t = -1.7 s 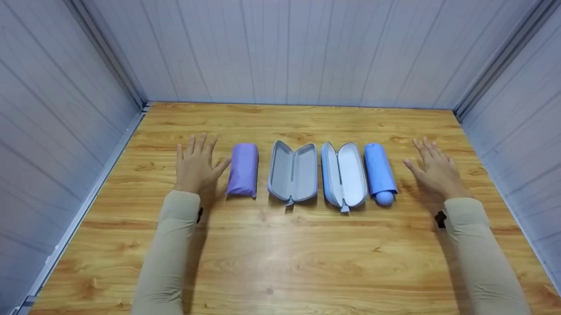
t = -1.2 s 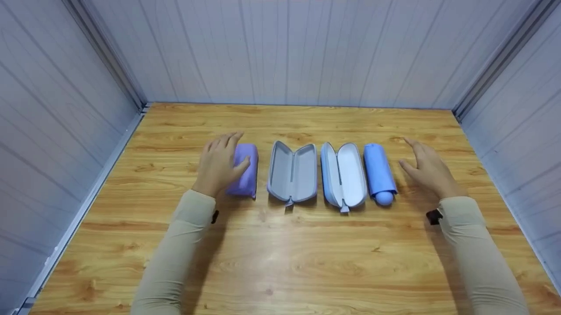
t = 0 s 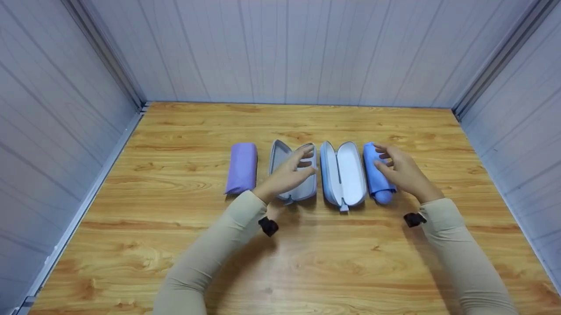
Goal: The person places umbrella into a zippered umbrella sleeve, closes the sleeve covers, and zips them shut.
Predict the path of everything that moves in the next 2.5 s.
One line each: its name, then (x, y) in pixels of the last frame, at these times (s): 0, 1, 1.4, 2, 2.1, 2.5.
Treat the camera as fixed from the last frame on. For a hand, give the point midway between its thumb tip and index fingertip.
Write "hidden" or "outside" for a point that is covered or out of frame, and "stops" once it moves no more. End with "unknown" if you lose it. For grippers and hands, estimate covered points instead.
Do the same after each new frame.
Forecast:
left hand: (313, 154) (336, 167) (338, 169) (332, 166) stops
right hand: (371, 151) (358, 161) (360, 165) stops

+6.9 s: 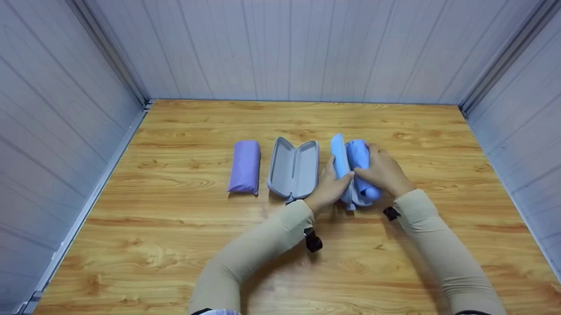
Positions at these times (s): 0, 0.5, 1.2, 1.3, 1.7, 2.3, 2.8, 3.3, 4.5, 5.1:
left hand: (340, 161) (341, 160) (341, 159) (342, 159) (344, 160) (353, 164) (358, 165) (360, 167) stops
right hand: (358, 153) (353, 156) (364, 159) (366, 161) (368, 170) (370, 165) (372, 164) (372, 162) (363, 154) (362, 154)

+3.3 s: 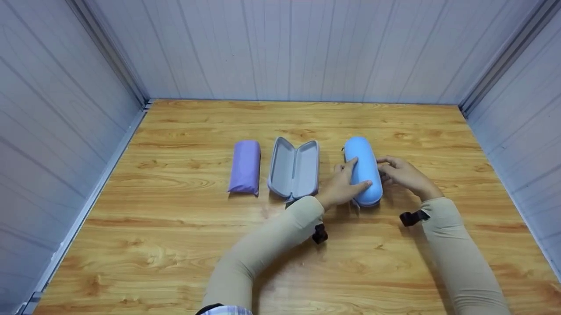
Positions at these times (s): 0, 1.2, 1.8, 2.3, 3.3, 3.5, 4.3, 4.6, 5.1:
left hand: (360, 167) (362, 168) (362, 169) (360, 172) (343, 145) (341, 142) (337, 147) (328, 154) (325, 180)
right hand: (372, 162) (363, 154) (362, 154) stops

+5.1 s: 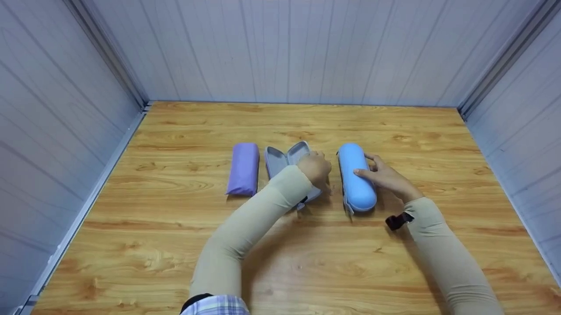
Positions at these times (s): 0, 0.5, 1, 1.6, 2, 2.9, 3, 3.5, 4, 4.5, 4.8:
gray zippered umbrella case: (294, 173) (281, 172) stops
left hand: (324, 183) (309, 187) (331, 177) (343, 142) (335, 146) (335, 148) (335, 146) (335, 140) (339, 140) (338, 143) (339, 154)

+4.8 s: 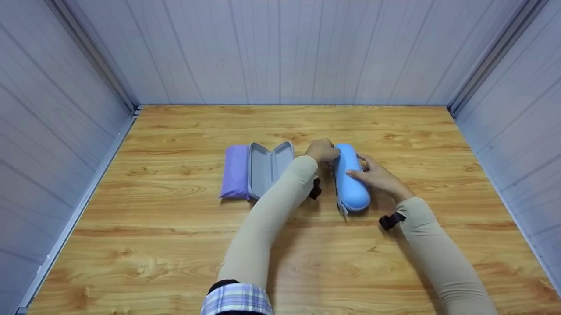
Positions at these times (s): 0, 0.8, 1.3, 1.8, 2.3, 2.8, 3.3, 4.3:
left hand: (332, 154) (340, 164) stops
right hand: (349, 159) (350, 159) (353, 157) (347, 144) (337, 142) (335, 145) (336, 143) (344, 137)

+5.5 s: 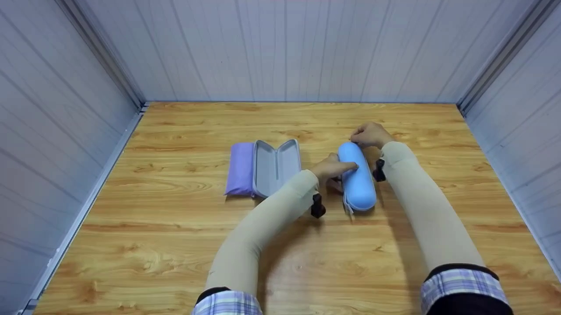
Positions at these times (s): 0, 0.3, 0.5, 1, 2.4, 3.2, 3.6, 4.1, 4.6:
right hand: (349, 139) (350, 139) (350, 140) (352, 140) (360, 147) (361, 147) (362, 149) (365, 155) (363, 156)

